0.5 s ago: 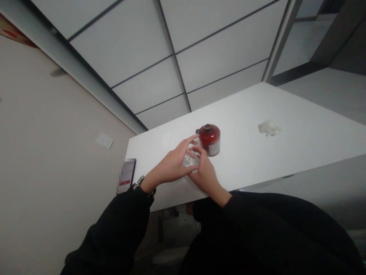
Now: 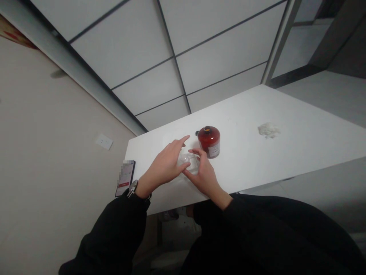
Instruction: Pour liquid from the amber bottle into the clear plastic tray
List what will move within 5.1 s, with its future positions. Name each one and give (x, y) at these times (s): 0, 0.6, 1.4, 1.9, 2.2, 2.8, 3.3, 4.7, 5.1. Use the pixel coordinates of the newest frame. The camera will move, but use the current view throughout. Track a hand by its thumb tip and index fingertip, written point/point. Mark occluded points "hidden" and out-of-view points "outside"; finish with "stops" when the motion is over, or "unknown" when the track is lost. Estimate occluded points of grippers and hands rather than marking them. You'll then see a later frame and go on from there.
clear plastic tray: (185, 163) (183, 164) (172, 162) (176, 161) stops
amber bottle: (209, 141) (209, 141) (209, 141) (208, 143) (198, 149) stops
black bottle cap: (197, 133) (197, 133) (197, 133) (197, 133) (197, 133) (197, 133) (209, 122) (192, 139) (191, 138)
left hand: (187, 162)/(190, 138) (189, 163)/(197, 143) (177, 170)/(167, 147) (178, 168)/(168, 146) (177, 170)/(159, 140) (162, 140)/(157, 150) (171, 145)/(171, 140) stops
right hand: (182, 167)/(191, 151) (181, 167)/(186, 155) (177, 172)/(179, 150) (203, 153)/(218, 130) (201, 152)/(208, 134) (200, 138)/(196, 130) (208, 121)/(206, 117) (186, 143)/(197, 136) (186, 142)/(190, 134)

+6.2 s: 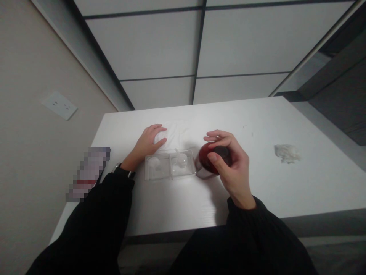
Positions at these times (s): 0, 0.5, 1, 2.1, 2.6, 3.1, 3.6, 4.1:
left hand: (165, 139)/(166, 131) (165, 140)/(166, 131) (159, 133)/(162, 126) (151, 182)/(145, 162) (152, 182)/(144, 163) (149, 189)/(143, 168) (152, 192)/(143, 170) (150, 192)/(143, 171)
right hand: (207, 151)/(209, 151) (201, 157)/(204, 143) (266, 159)/(259, 130) (228, 172)/(231, 153) (229, 173)/(233, 154) (231, 177)/(234, 158) (230, 185)/(237, 162) (224, 185)/(231, 161)

